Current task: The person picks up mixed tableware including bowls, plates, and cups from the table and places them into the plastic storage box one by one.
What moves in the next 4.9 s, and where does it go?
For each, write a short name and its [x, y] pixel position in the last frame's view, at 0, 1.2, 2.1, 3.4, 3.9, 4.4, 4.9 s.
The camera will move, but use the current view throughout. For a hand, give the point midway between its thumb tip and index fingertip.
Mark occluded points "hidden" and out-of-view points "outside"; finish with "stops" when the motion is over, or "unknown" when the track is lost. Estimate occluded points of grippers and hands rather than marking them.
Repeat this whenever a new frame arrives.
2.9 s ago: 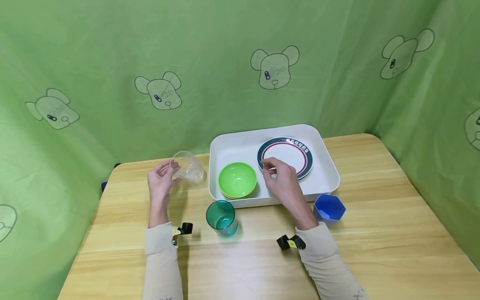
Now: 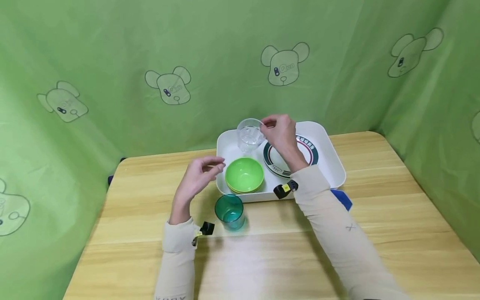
clear plastic cup: [251, 134] [244, 145] stops
teal translucent cup: [230, 212] [230, 212] [229, 211] [221, 183] [220, 174] [221, 162] [228, 152]
left hand: [236, 164] [238, 201] [235, 198] [223, 170] [220, 163] [221, 153] [225, 144]
right hand: [273, 126] [267, 136] [268, 133] [278, 151] [281, 150] [282, 150] [276, 147]

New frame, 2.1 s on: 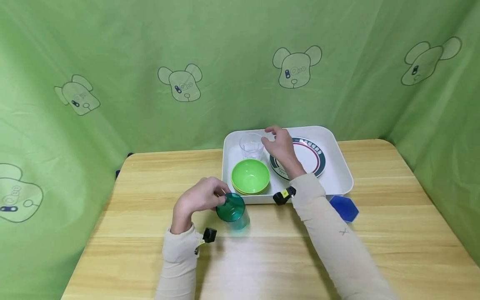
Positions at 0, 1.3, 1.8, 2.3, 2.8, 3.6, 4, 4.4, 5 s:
teal translucent cup: [233, 211] [226, 181] [226, 173] [227, 161] [235, 151] [251, 154] [263, 154] [266, 155] [271, 146]
left hand: [240, 198] [229, 168] [227, 161] [228, 151] [233, 142] [253, 144] [266, 147] [254, 149] [237, 157]
right hand: [276, 135] [285, 154] [288, 152] [290, 152] [284, 149] [274, 153] [287, 147] [294, 147] [302, 141]

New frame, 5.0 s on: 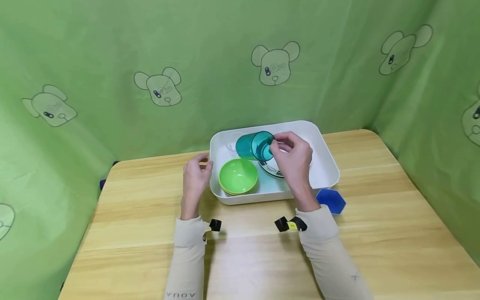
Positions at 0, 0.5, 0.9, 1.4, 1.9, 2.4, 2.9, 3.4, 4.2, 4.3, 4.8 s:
teal translucent cup: [256, 146] [243, 130] [239, 134] [237, 137] stops
blue hexagonal cup: [331, 201] [331, 201] [331, 201] [331, 201] [331, 201] [331, 201] [331, 201] [331, 201] [321, 206] stops
right hand: [285, 139] [271, 121] [265, 121] [258, 124] [260, 123] [271, 128] [301, 146] [315, 166] [331, 190] stops

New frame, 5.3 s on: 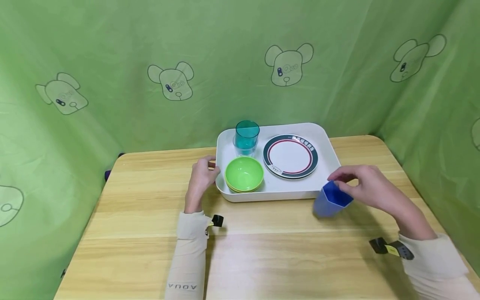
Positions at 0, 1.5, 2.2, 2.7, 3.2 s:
blue hexagonal cup: [332, 199] [305, 156] [282, 155] [279, 154] [274, 156]
left hand: [230, 163] [230, 160] [271, 149] [280, 147] [273, 145]
right hand: [343, 182] [323, 141] [299, 140] [293, 142] [289, 143]

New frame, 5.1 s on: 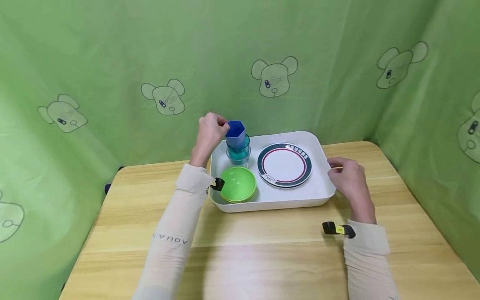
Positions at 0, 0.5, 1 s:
left hand: [240, 125] [241, 130] [241, 135]

